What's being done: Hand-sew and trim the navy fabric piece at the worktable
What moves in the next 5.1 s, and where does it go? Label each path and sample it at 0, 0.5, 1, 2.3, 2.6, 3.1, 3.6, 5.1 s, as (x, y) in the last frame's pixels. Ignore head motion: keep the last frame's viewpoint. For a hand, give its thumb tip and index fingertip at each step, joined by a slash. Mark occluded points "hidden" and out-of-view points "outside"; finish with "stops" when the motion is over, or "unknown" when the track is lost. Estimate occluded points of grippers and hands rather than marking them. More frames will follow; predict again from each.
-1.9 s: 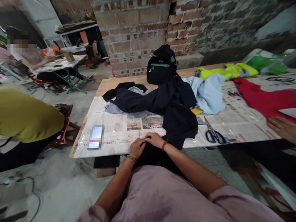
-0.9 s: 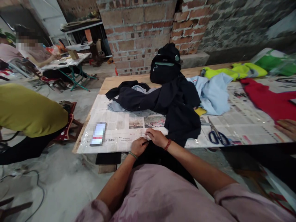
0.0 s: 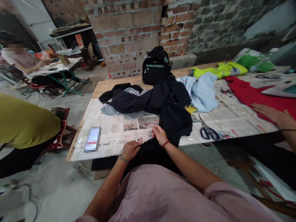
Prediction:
navy fabric piece: (153, 150) (152, 153) (152, 156) (152, 156) (152, 156) (152, 155) (153, 151) (153, 152)
left hand: (140, 147)/(141, 146) (137, 148)/(140, 148) (139, 149)/(142, 147) (140, 149)/(142, 148) (140, 148)/(141, 147) (141, 145)/(143, 145) (143, 143)/(145, 143) (144, 141)/(144, 140)
right hand: (153, 128)/(153, 129) (144, 135)/(142, 135) (146, 143)/(143, 143) (147, 143)/(144, 145) (146, 142)/(144, 145) (147, 142)/(144, 145) (150, 140)/(146, 143) (145, 137)/(142, 134)

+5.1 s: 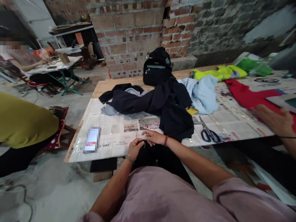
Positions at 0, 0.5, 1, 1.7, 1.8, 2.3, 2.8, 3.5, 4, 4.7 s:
left hand: (144, 142)/(144, 142) (144, 142)/(144, 142) (144, 143)/(144, 142) (144, 144)/(145, 142) (144, 144)/(145, 142) (144, 143)/(146, 144) (144, 144)/(145, 144) (146, 144)/(147, 144) (145, 144)/(146, 144) (139, 154)/(139, 153)
right hand: (145, 138)/(142, 136) (147, 143)/(145, 143) (146, 142)/(143, 142) (146, 142)/(144, 143) (146, 142)/(143, 143) (144, 140)/(144, 140) (146, 139)/(145, 140) (150, 129)/(150, 129) (154, 128)/(153, 128) (156, 139)/(155, 139)

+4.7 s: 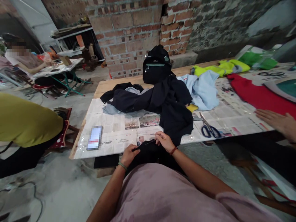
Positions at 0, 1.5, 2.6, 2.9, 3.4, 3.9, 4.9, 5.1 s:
left hand: (139, 150)/(139, 150) (141, 148)/(142, 147) (141, 145)/(142, 145) (142, 146)/(144, 146) (142, 147)/(145, 146) (143, 143)/(145, 140) (142, 143)/(144, 142) (143, 144)/(145, 144)
right hand: (156, 135)/(155, 136) (145, 149)/(145, 153) (144, 150)/(145, 152) (146, 146)/(146, 151) (144, 141)/(144, 142) (145, 138)/(145, 138) (143, 137)/(144, 138) (144, 135)/(145, 136)

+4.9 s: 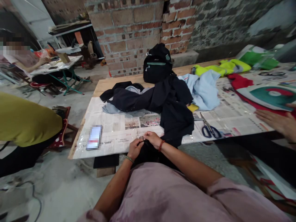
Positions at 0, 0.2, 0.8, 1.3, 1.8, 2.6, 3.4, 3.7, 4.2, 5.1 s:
navy fabric piece: (152, 152) (152, 152) (154, 151) (151, 154) (149, 151) (154, 155) (156, 154) (156, 154) (157, 155) (158, 156)
left hand: (143, 142)/(144, 142) (143, 144)/(145, 144) (144, 144)/(145, 143) (141, 147)/(142, 145) (140, 146)/(141, 144) (142, 150)/(146, 149) (144, 151)/(148, 150) (146, 151)/(148, 151) (146, 150)/(148, 150) (148, 152)/(150, 152)
right hand: (144, 137)/(144, 138) (144, 135)/(145, 136) (146, 126)/(147, 126) (147, 134)/(145, 134) (151, 133)/(148, 132) (148, 143)/(144, 147) (150, 143)/(144, 148) (144, 143)/(142, 140) (143, 141)/(148, 145) (146, 143)/(150, 147)

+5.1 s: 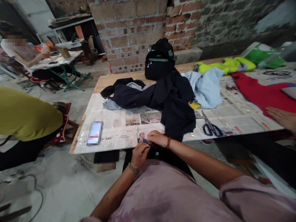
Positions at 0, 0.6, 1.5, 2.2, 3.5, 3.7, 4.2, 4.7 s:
navy fabric piece: (159, 152) (156, 153) (152, 149) (152, 150) (153, 153) (154, 153) (156, 154) (156, 154)
left hand: (148, 148)/(151, 148) (145, 145)/(147, 144) (146, 146)/(145, 146) (148, 146)/(146, 145) (150, 145)/(148, 144) stops
right hand: (147, 139)/(150, 143) (145, 141)/(151, 145) (151, 146)/(148, 140) (149, 144)/(147, 146) (149, 145)/(145, 146) (150, 145)/(146, 146) (151, 140)/(149, 141) (149, 141)/(147, 142)

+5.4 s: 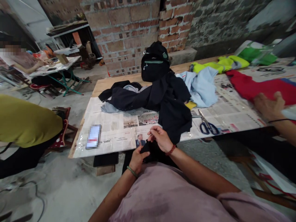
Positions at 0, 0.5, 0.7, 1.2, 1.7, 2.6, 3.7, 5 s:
navy fabric piece: (154, 151) (148, 150) (147, 150) (155, 144) (151, 146) (148, 146) (146, 149) (144, 149)
left hand: (150, 152)/(148, 147) (140, 153)/(137, 147) (137, 151)/(133, 144) (136, 147)/(134, 143) (135, 145)/(135, 143) (136, 145)/(136, 144) (137, 145)/(137, 144) (138, 146)/(137, 146)
right hand: (151, 130)/(151, 130) (151, 141)/(148, 141) (152, 145)/(149, 139) (169, 128)/(166, 128) (165, 133)/(162, 130) (148, 146)/(145, 142) (150, 141)/(149, 140) (143, 145)/(141, 146)

